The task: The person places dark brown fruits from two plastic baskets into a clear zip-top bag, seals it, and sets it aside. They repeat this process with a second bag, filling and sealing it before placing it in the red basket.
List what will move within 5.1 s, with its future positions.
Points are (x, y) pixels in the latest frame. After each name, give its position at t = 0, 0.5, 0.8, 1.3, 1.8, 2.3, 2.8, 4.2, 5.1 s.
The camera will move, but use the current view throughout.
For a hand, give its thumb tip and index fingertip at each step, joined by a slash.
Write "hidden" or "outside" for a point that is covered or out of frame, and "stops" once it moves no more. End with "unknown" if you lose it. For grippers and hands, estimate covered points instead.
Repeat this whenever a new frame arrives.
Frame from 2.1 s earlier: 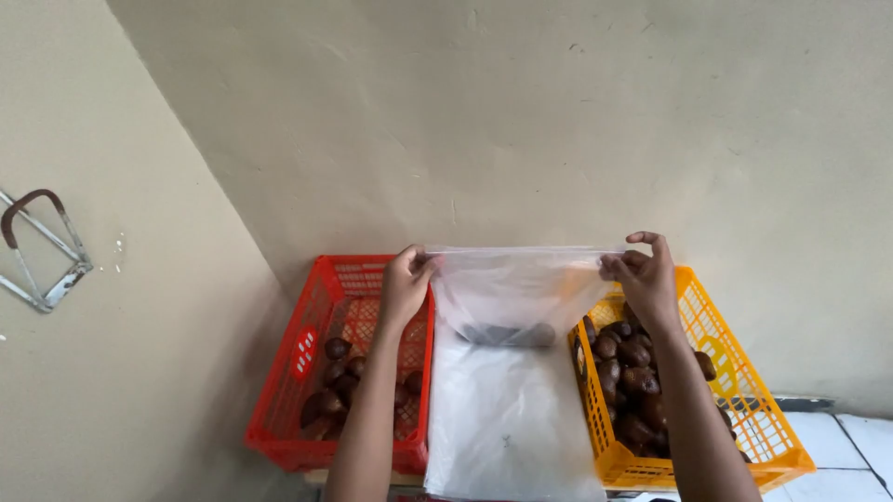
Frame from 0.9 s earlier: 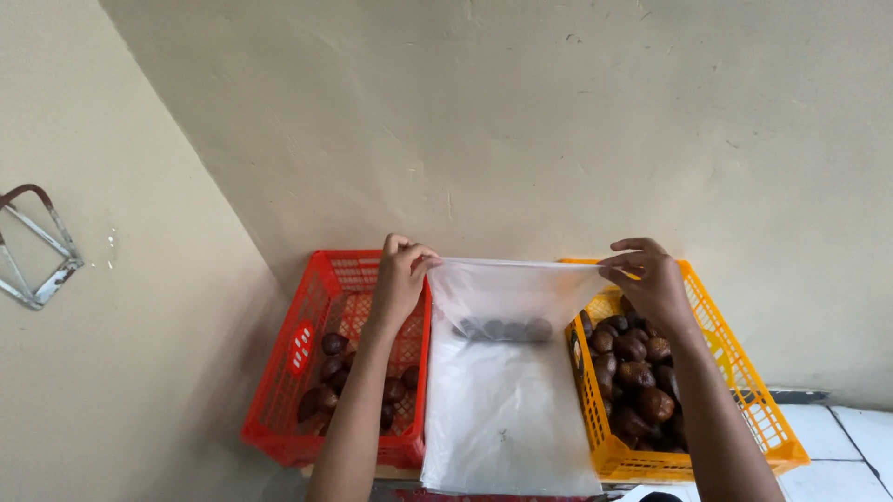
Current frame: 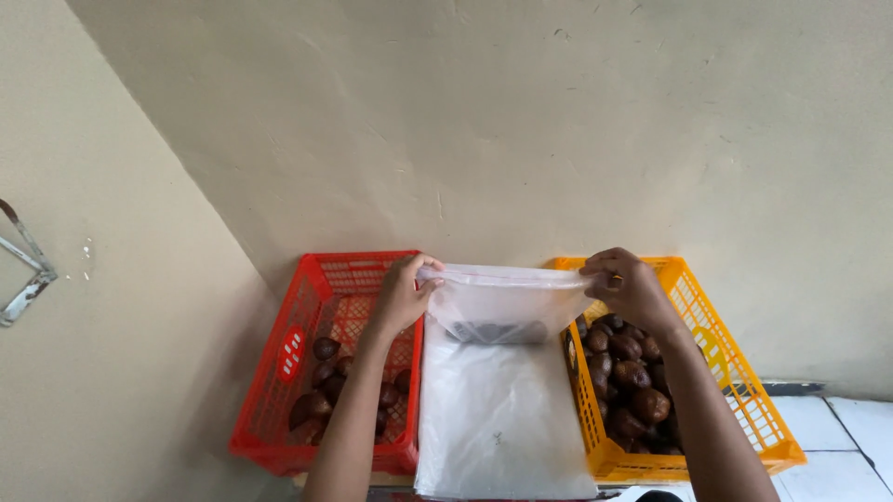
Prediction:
clear zip-top bag with brown fruits: (502, 305) (501, 306) (498, 308) (498, 317) (498, 316) (499, 321) (499, 323) (501, 334) (500, 340)
left hand: (441, 285)/(440, 272) (437, 274)/(432, 259) (444, 278)/(443, 273) (444, 293)/(440, 289) (448, 295)/(444, 286) (443, 307)/(441, 302) (454, 313)/(450, 300) (476, 326)/(484, 323) (488, 327)/(479, 328)
right hand: (590, 290)/(583, 270) (591, 282)/(582, 258) (576, 297)/(572, 273) (578, 294)/(577, 285) (585, 299)/(571, 295) (576, 301)/(570, 296) (561, 315)/(558, 298) (520, 323)/(518, 315) (533, 340)/(535, 332)

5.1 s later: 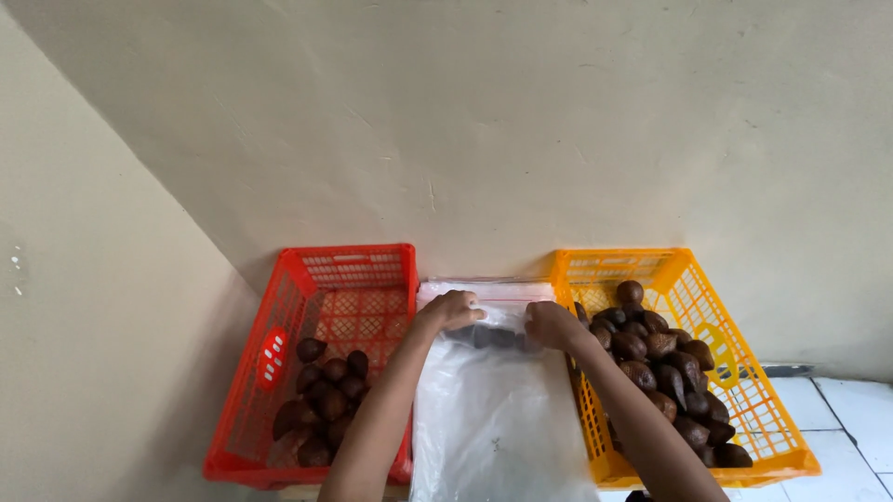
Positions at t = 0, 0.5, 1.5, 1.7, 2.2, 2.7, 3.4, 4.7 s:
clear zip-top bag with brown fruits: (495, 328) (493, 271) (348, 302) (357, 304) (359, 302) (349, 303) stops
left hand: (483, 315)/(473, 316) (463, 245)/(469, 239) (342, 277)/(336, 276) (340, 293)/(336, 284) (356, 311)/(351, 289) (388, 315)/(381, 338) (478, 339)/(475, 327) (469, 321)/(473, 295)
right hand: (529, 326)/(531, 318) (540, 256)/(537, 230) (394, 304)/(391, 292) (391, 292)/(391, 290) (386, 308)/(389, 312) (475, 324)/(474, 313) (512, 365)/(506, 332) (537, 307)/(529, 306)

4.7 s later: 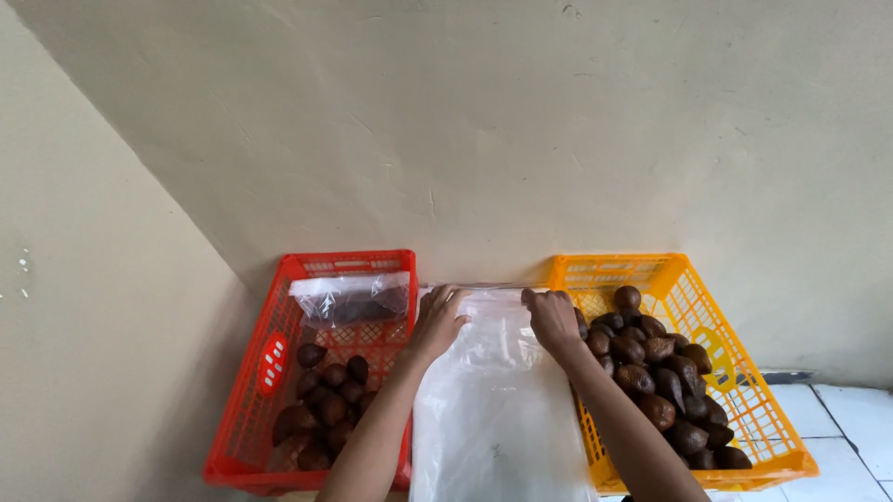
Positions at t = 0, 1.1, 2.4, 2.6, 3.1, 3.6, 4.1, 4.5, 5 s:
empty clear zip-top bag: (495, 393) (499, 375) (497, 401) (495, 400) (497, 400) (502, 390) (504, 386) (504, 375) (501, 370)
left hand: (468, 319)/(471, 294) (430, 265)/(436, 252) (428, 313)/(429, 285) (423, 310)/(415, 284) (438, 317)/(429, 286) (428, 297)/(422, 290) (415, 309)/(417, 291) (440, 318)/(455, 311) (428, 312)/(438, 302)
right hand: (534, 307)/(526, 305) (589, 252)/(576, 242) (580, 316)/(583, 288) (584, 316)/(600, 295) (576, 308)/(578, 287) (577, 308)/(580, 300) (577, 285)/(567, 290) (578, 284)/(572, 265) (573, 304)/(568, 288)

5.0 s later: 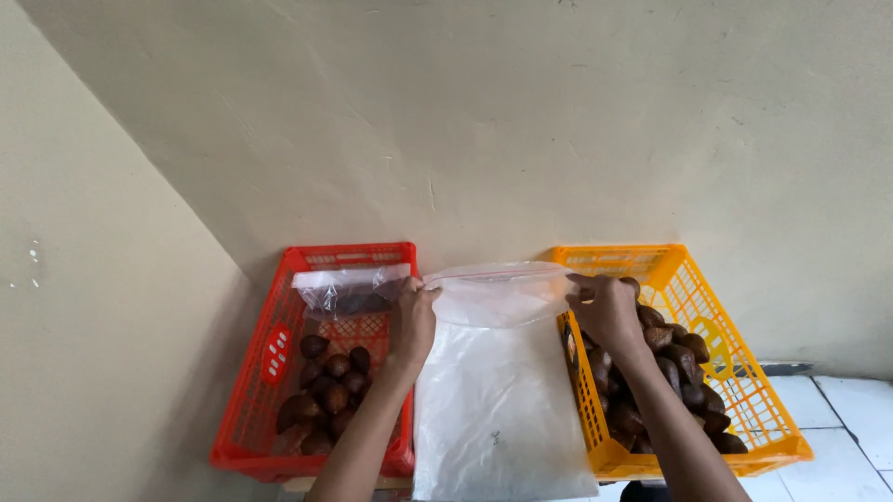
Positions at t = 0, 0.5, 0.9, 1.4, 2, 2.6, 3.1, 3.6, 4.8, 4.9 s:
empty clear zip-top bag: (498, 353) (496, 348) (496, 364) (496, 355) (497, 349) (496, 341) (495, 334) stops
left hand: (428, 301)/(439, 291) (425, 301)/(439, 284) (424, 301)/(425, 278) (431, 306)/(427, 272) (439, 301)/(427, 286) (432, 306)/(429, 289) (434, 298)/(438, 303) (449, 306)/(440, 275) (433, 281)/(418, 275) (438, 283)/(427, 276)
right hand: (572, 292)/(567, 276) (564, 293)/(566, 263) (579, 302)/(585, 282) (581, 296)/(580, 268) (574, 293)/(572, 287) (578, 283)/(570, 275) (580, 288)/(566, 270) (565, 310)/(560, 264) (564, 299)/(573, 290) (573, 294)/(580, 287)

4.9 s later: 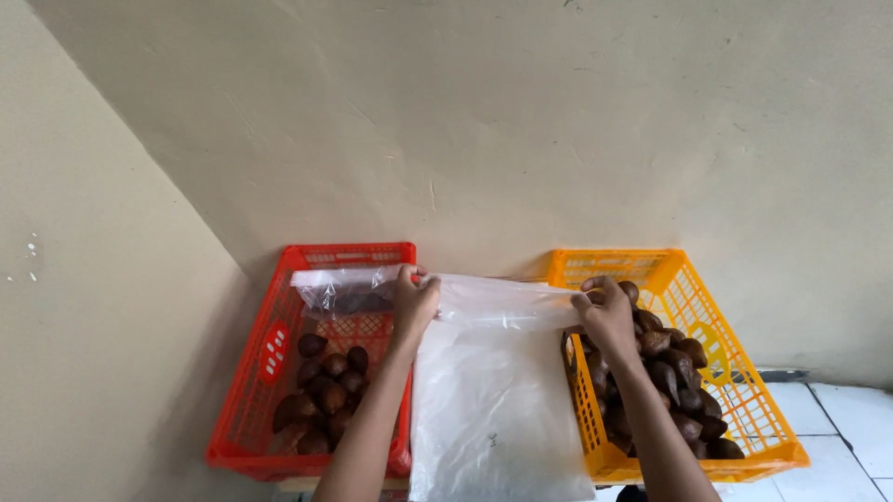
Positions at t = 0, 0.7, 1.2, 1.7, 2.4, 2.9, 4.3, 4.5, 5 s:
empty clear zip-top bag: (497, 328) (501, 318) (498, 308) (498, 327) (496, 312) (504, 301) (504, 304) (503, 311) (495, 320)
left hand: (441, 282)/(430, 274) (447, 307)/(457, 287) (447, 306)/(446, 282) (416, 307)/(419, 275) (429, 291)/(424, 284) (443, 310)/(457, 286) (420, 310)/(420, 283) (442, 317)/(436, 286) (424, 302)/(424, 292)
right hand: (575, 295)/(583, 287) (579, 278)/(574, 268) (563, 304)/(566, 270) (585, 305)/(589, 280) (575, 320)/(574, 302) (585, 285)/(572, 275) (599, 314)/(588, 282) (577, 308)/(581, 285) (579, 322)/(569, 336)

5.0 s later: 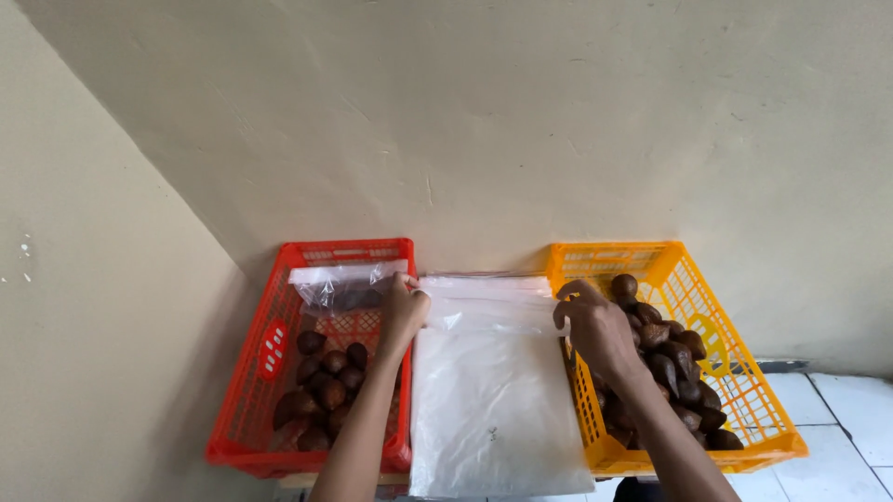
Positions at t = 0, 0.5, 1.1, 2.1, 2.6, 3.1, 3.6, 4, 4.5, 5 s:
empty clear zip-top bag: (491, 315) (497, 299) (497, 297) (505, 313) (497, 300) (494, 311) (492, 342) (493, 351) stops
left hand: (420, 297)/(420, 288) (438, 323)/(449, 302) (444, 316)/(439, 291) (446, 325)/(443, 307) (439, 311)/(448, 321) (448, 317)/(458, 302) (441, 340)/(456, 315) (469, 355)/(462, 326) (392, 295)/(398, 283) (367, 366)/(364, 356)
right hand: (575, 315)/(566, 329) (562, 284)/(567, 272) (558, 314)/(560, 281) (576, 287)/(584, 285) (575, 306)/(544, 310) (540, 307)/(561, 307) (544, 349)/(539, 332) (518, 364)/(531, 346) (525, 326)/(521, 315) (521, 316)/(515, 307)

